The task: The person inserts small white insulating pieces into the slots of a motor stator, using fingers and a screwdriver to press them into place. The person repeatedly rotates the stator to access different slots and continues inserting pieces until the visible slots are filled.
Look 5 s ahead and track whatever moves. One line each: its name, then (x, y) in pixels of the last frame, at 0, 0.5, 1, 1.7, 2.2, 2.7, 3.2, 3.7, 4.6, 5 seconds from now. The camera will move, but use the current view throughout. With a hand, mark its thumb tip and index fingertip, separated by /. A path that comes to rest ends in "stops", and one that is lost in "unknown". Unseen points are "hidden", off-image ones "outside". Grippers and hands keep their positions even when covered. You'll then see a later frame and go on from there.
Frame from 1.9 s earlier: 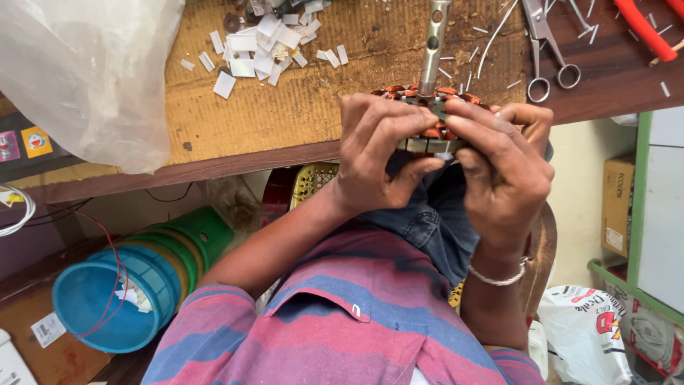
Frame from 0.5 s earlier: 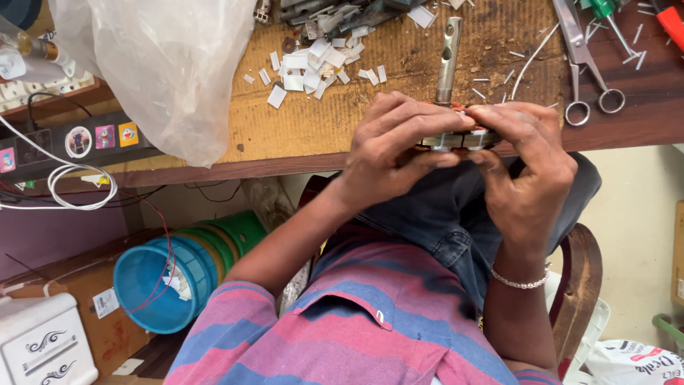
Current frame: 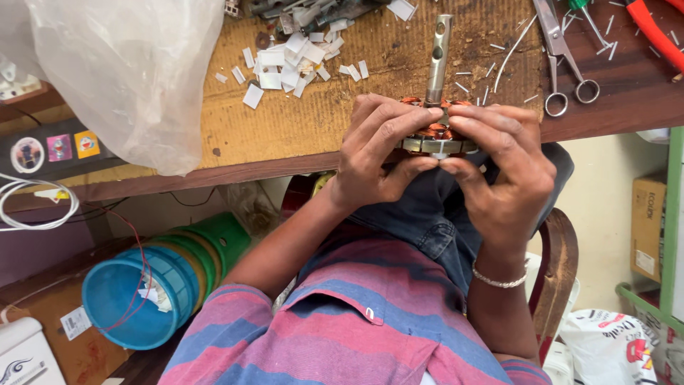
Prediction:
motor stator with copper windings and shaft: (436, 126) (428, 121) (442, 129) (448, 130) (451, 124) (457, 123) (454, 116) (446, 95) (447, 72) (457, 93)
small white insulating piece: (440, 154) (435, 144) (449, 142) (447, 147) (447, 146) (447, 144) hidden hidden hidden hidden
left hand: (440, 164)/(429, 111) (438, 157)/(425, 123) (448, 168)/(440, 124) (439, 162)/(449, 124) (444, 165)/(445, 128) (449, 161)/(453, 116) (451, 139)/(461, 107) (431, 147)/(419, 73) (447, 87)/(462, 16) (461, 94)/(484, 49)
right hand: (429, 159)/(456, 118) (422, 146)/(446, 116) (441, 160)/(460, 115) (446, 159)/(468, 118) (444, 158)/(467, 117) (446, 155)/(468, 114) (454, 142)/(471, 102) (469, 117)/(477, 55) (449, 105)/(484, 61) (489, 95)/(486, 83)

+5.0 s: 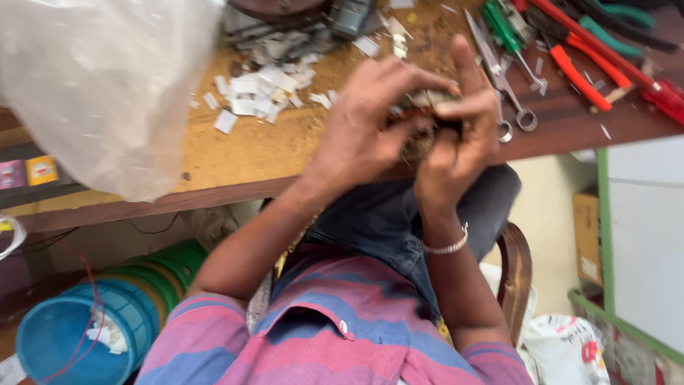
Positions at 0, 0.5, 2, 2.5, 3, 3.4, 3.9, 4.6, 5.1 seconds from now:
motor stator with copper windings and shaft: (421, 118) hidden (413, 88) stops
steel scissors: (500, 81) (488, 73) (515, 113) (519, 119) (535, 114) (511, 181) (424, 188) (418, 182) (501, 185)
small white insulating piece: hidden hidden hidden hidden hidden (346, 163) (415, 140) (402, 144) (410, 168)
right hand: (449, 119)/(446, 109) (509, 129)/(525, 109) (530, 159)/(534, 136) (535, 154)/(531, 158) (538, 166)/(542, 159) (462, 232)/(468, 200) (414, 262)/(399, 207) (410, 257)/(406, 230) (454, 247)/(446, 186)

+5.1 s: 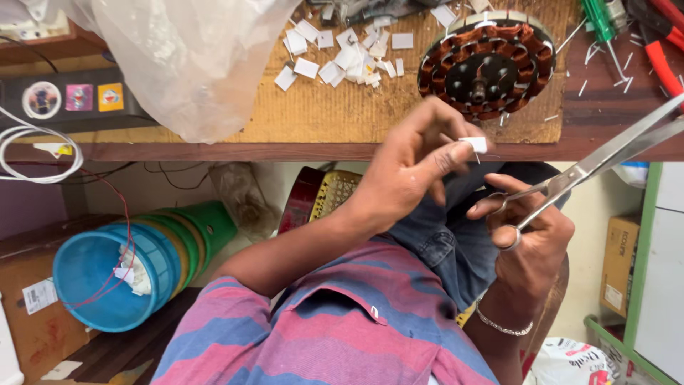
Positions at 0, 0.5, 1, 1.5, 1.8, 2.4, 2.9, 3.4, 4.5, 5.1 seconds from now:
steel scissors: (572, 178) (482, 177) (483, 174) (599, 122) (598, 84) stops
small white insulating piece: (473, 145) (497, 132) (499, 133) (452, 116) (465, 134) (493, 158) (500, 161) (516, 169) hidden hidden
left hand: (467, 142)/(466, 126) (491, 127)/(495, 117) (497, 124)/(493, 118) (443, 110)/(445, 110) (454, 132)/(453, 119) (480, 158)/(487, 144) (487, 162)/(492, 156) (510, 172)/(509, 161) (500, 214)/(498, 203) (486, 216)/(489, 206)
right hand: (497, 238)/(492, 180) (439, 265)/(430, 196) (433, 255)/(433, 208) (573, 173)/(603, 153) (603, 120)/(615, 98) (495, 160)/(510, 153) (507, 160)/(526, 158) (527, 164)/(528, 162) (474, 199)/(497, 200) (508, 207)/(521, 203)

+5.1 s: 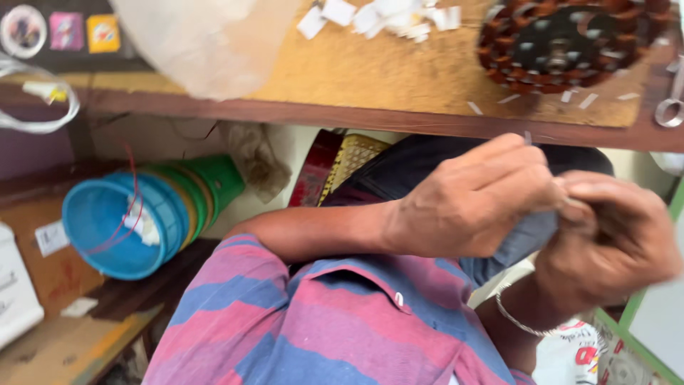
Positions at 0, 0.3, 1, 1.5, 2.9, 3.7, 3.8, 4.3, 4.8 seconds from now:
motor stator with copper windings and shaft: (571, 34) (571, 34) (571, 34) (596, 44) (571, 66) (561, 81) (554, 84) (557, 90) (554, 90)
small white insulating piece: hidden (575, 195) (630, 93) (675, 8) (596, 77) (580, 97) (577, 100) (587, 111) (587, 108)
left hand: (546, 205)/(555, 195) (563, 192)/(564, 186) (565, 218)/(602, 201) (592, 33)/outside (564, 94)/(637, 33) (558, 104)/(589, 60) (557, 107)/(584, 66) (569, 123)/(582, 71) (573, 122)/(575, 72)
right hand: (571, 197)/(582, 192) (570, 191)/(597, 187) (594, 208)/(576, 196) outside (599, 82)/(613, 85) (592, 100)/(609, 96) (589, 102)/(607, 100) (592, 113)/(605, 113) (590, 114)/(600, 112)

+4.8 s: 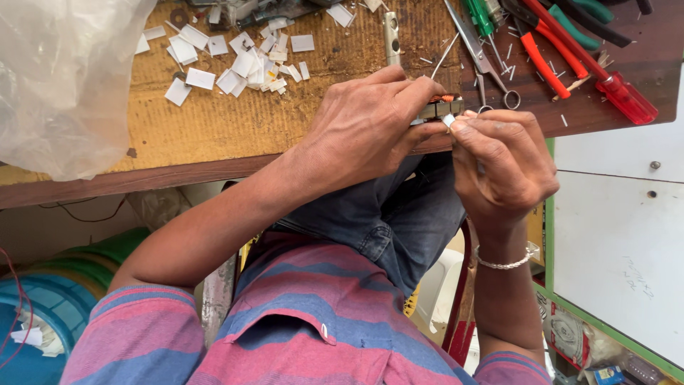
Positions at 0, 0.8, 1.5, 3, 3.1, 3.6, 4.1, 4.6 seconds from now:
motor stator with copper windings and shaft: (419, 110) (416, 112) (418, 108) (410, 127) (411, 125) (404, 123) stops
small white insulating piece: (449, 121) (449, 120) (446, 113) (419, 147) stops
left hand: (443, 134)/(432, 91) (445, 134)/(431, 92) (437, 136)/(413, 98) (413, 157)/(410, 106) (418, 153)/(410, 104) (421, 155)/(405, 113) (417, 159)/(401, 118) (416, 160)/(400, 121)
right hand: (454, 124)/(457, 124) (453, 122)/(458, 123) (449, 120)/(447, 115) (415, 150)/(432, 107) (417, 147)/(432, 103) (414, 148)/(426, 115) (413, 146)/(424, 116) (410, 146)/(422, 121)

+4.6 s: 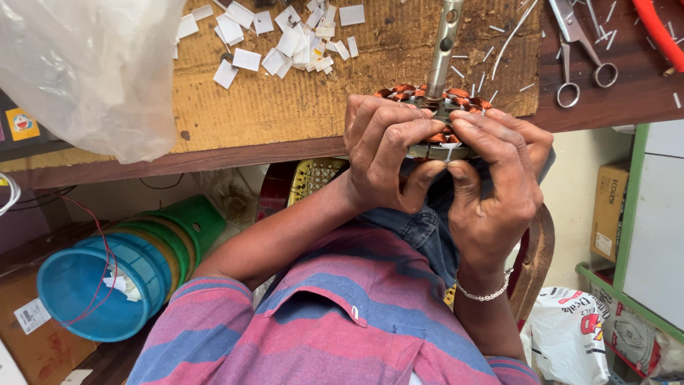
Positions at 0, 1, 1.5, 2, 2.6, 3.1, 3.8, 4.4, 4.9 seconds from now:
motor stator with copper windings and shaft: (438, 122) (453, 120) (454, 125) (453, 124) (454, 124) (456, 126) (460, 118) (454, 108) (461, 95)
green-handled screwdriver: (591, 9) (591, 9) (591, 9) (591, 9) (591, 9) (591, 9) (591, 9) outside outside
left hand: (447, 167)/(434, 121) (450, 159)/(452, 122) (440, 176)/(454, 136) (440, 176)/(452, 141) (453, 176)/(455, 127) (459, 173)/(458, 127) (434, 148)/(462, 93) (455, 134)/(465, 71) (470, 121)/(480, 65)
right hand: (439, 156)/(458, 123) (449, 140)/(474, 117) (452, 142)/(477, 124) (450, 145)/(477, 124) (452, 148)/(475, 135) (460, 143)/(482, 129) (474, 148)/(517, 84) outside (610, 3)/outside

